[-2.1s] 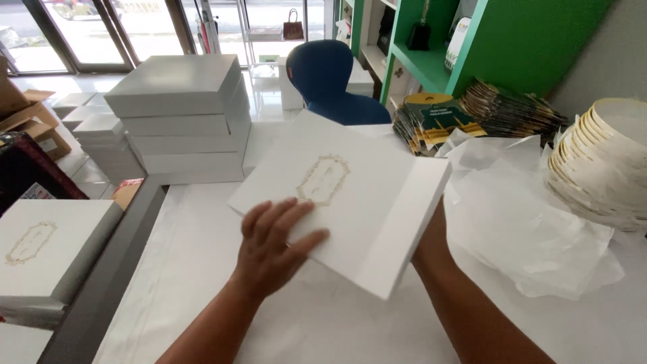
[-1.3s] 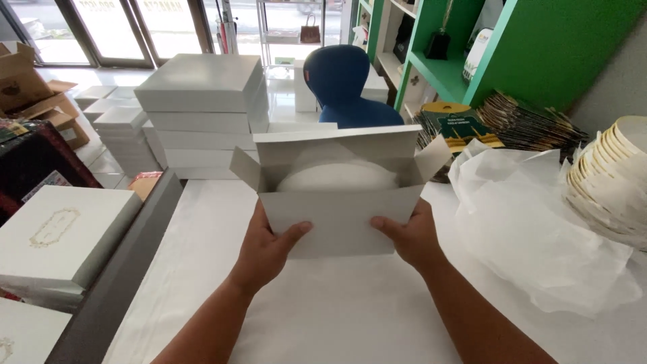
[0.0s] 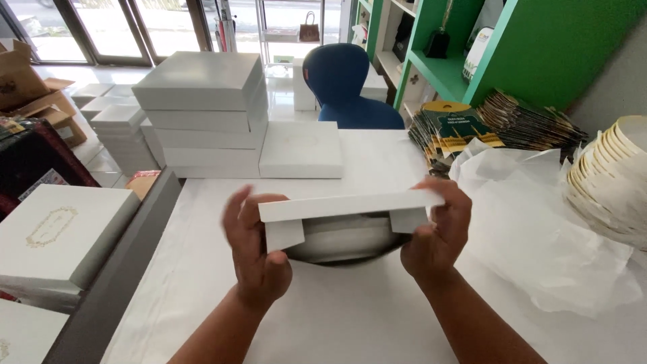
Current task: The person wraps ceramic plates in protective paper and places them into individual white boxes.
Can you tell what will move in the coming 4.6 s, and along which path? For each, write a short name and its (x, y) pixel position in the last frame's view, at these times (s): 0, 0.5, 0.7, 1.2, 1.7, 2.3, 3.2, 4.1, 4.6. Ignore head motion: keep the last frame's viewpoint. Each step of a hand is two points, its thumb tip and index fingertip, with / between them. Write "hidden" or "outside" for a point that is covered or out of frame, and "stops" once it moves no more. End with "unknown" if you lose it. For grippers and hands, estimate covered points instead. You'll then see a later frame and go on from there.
white box with gold emblem: (347, 231) (354, 234) (347, 224) (343, 217) (338, 211) (324, 213) (333, 212) (356, 289) (325, 126)
left hand: (280, 263)/(262, 200) (278, 248)/(283, 238) (287, 240)/(285, 223) (306, 224)/(284, 196) (300, 209)/(282, 183) (302, 209)/(295, 185) (298, 201)/(305, 196) outside/(342, 363) (293, 249)/(279, 259)
right hand: (430, 227)/(436, 188) (435, 226)/(433, 209) (433, 217)/(421, 205) (429, 197)/(407, 182) (415, 184)/(411, 174) (367, 195)/(369, 183) (386, 189)/(401, 189) (421, 307)/(401, 285) (371, 130)/(370, 131)

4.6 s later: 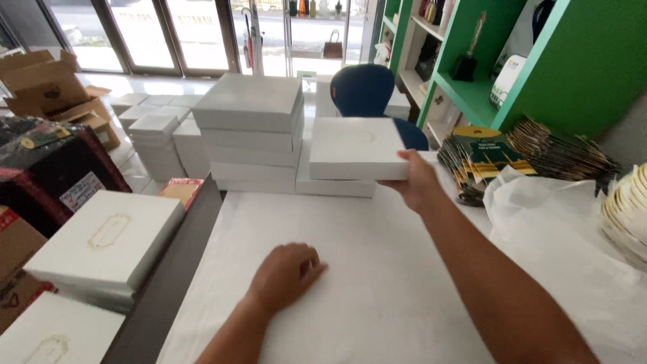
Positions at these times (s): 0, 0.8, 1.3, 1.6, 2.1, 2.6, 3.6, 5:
white box with gold emblem: (357, 150) (328, 153) stops
white plate with yellow rim: hidden hidden hidden hidden outside outside outside (368, 333)
left hand: (324, 265)/(310, 274) (315, 264)/(316, 263) (314, 264)/(317, 262) (315, 265)/(318, 262) (310, 265)/(314, 263) (302, 260)/(307, 264) (304, 258)/(310, 263) (324, 295)/(290, 293)
right hand: (400, 154)/(398, 155) (364, 160)/(360, 161) (362, 164)/(364, 152) (364, 165)/(369, 155) (516, 128)/(521, 137) (642, 174)/outside outside outside

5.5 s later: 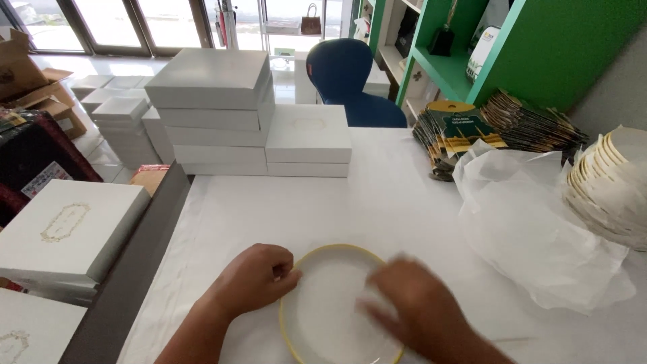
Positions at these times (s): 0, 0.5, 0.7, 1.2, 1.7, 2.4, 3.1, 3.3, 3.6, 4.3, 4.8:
white plate with yellow rim: (342, 305) (340, 292) (359, 275) (413, 180) (398, 197) stops
thin white wrapping paper sheet: hidden hidden (359, 311) (359, 311) (348, 298) (347, 275) (354, 297) (351, 301) (350, 303) (352, 303) (343, 304)
left hand: (290, 274)/(267, 277) (292, 263)/(266, 276) (279, 236)/(277, 262) (317, 253)/(303, 267) (302, 251)/(293, 258) (301, 228)/(300, 223) (283, 329)/(295, 333) (282, 347)/(288, 341) (299, 249)/(300, 258) outside/(341, 254) (311, 354)/(318, 227)
right hand: (362, 303)/(370, 288) (362, 260)/(394, 262) (386, 232)/(388, 246) (444, 201)/(441, 211) (430, 212)/(431, 221) (389, 231)/(394, 237) (426, 323)/(404, 334) (428, 350)/(400, 353) (429, 273)/(415, 277) (387, 293)/(389, 221) (431, 217)/(453, 197)

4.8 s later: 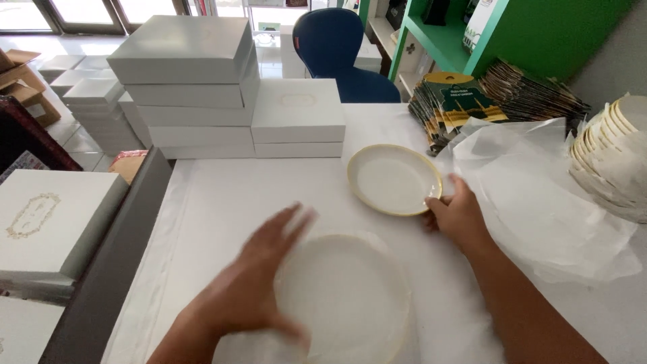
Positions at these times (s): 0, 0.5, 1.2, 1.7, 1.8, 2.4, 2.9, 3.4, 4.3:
white plate with yellow rim: (394, 180) (398, 172) (347, 285) (345, 298) (344, 298) (342, 298) (342, 298) (343, 282) (311, 295)
thin white wrapping paper sheet: (345, 297) (345, 297) (345, 297) (345, 312) (344, 315) (344, 332) (345, 332) (347, 340) hidden
left hand: (306, 351)/(309, 215) (288, 236)/(263, 261) (286, 249)/(296, 242) (288, 244)/(294, 241) (288, 244)/(294, 244) (301, 253)/(263, 263) (299, 248)/(264, 261) (300, 237)/(259, 247) outside
right hand: (429, 199)/(451, 176) (441, 193)/(459, 155) (396, 244)/(374, 219) (389, 253)/(363, 231) (388, 254)/(363, 232) (379, 245)/(369, 231) (382, 268)/(369, 275) (377, 252)/(367, 262) (93, 200)/(108, 185)

